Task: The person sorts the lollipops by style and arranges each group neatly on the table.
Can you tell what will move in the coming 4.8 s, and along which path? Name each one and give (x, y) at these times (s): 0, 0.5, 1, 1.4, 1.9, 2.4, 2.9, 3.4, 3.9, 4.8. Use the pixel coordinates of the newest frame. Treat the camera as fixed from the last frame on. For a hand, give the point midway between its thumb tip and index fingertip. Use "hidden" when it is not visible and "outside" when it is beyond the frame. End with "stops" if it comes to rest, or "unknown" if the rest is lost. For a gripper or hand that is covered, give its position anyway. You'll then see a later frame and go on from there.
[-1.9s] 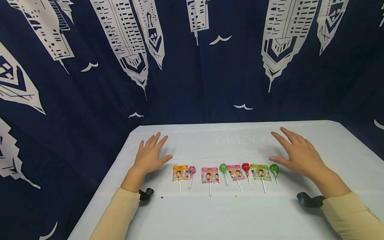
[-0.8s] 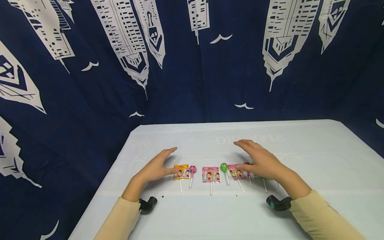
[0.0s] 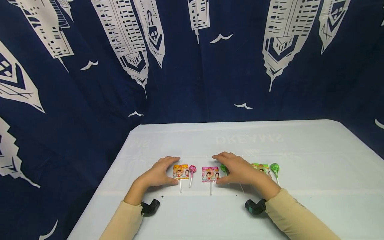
flat lollipop in orange wrapper: (181, 173) (181, 173) (181, 173) (181, 172) (180, 172) (179, 167) (180, 155) (182, 150) (183, 147) (184, 147)
left hand: (183, 170) (183, 171) (184, 171) (184, 172) (184, 172) (183, 166) (183, 153) (184, 148) stops

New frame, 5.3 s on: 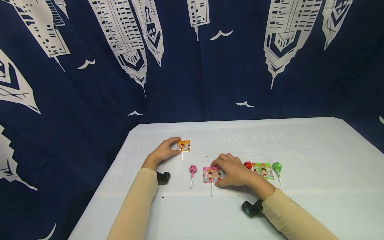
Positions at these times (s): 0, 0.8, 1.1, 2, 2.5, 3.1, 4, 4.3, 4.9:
flat lollipop in pink wrapper: (212, 175) (212, 165) (210, 156) (199, 149) stops
right hand: (218, 176) (217, 163) (215, 155) (206, 148) (203, 146) (203, 145) (205, 143) (208, 141) (224, 145)

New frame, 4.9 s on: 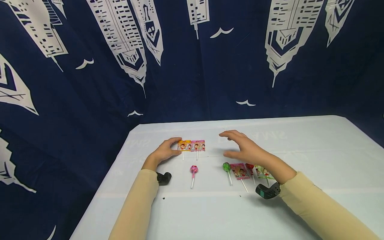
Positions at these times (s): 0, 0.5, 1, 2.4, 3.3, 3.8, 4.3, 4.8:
flat lollipop in pink wrapper: (240, 172) (240, 172) (240, 172) (240, 172) (236, 159) (224, 144) (216, 143) (212, 146)
right hand: (226, 145) (238, 156) (241, 168) (242, 173) (238, 160) (228, 145) (218, 144) (215, 147)

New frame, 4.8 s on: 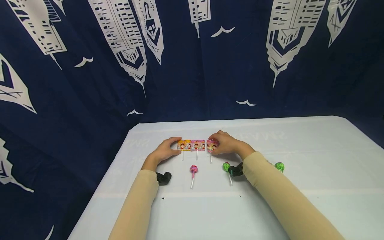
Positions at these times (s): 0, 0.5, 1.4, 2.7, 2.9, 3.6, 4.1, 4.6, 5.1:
right hand: (215, 147) (213, 147) (213, 146) (244, 149) (252, 154) (266, 168) stops

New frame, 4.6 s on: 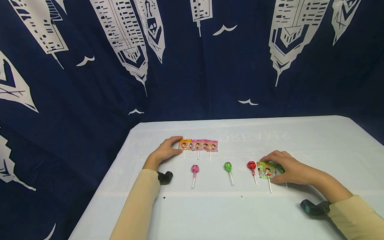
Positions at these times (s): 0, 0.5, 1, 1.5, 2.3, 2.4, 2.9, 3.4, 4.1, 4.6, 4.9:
flat lollipop in green wrapper: (267, 171) (267, 169) (263, 155) (249, 143) (227, 145) stops
right hand: (268, 172) (269, 170) (266, 157) (252, 144) (229, 145) (228, 145) (228, 146) (227, 146) (228, 146) (229, 146) (233, 145)

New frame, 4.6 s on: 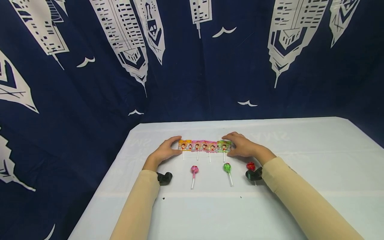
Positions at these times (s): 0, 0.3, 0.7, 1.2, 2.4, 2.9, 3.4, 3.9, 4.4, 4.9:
round pink lollipop: (194, 171) (194, 171) (194, 171) (194, 171) (194, 171) (195, 171) (194, 171) (186, 168) (179, 166) (178, 167)
left hand: (186, 144) (184, 143) (182, 141) (186, 148) (199, 166) (199, 169) (198, 169) (191, 166) (183, 164) (182, 164)
right hand: (229, 147) (233, 146) (236, 147) (236, 153) (230, 166) stops

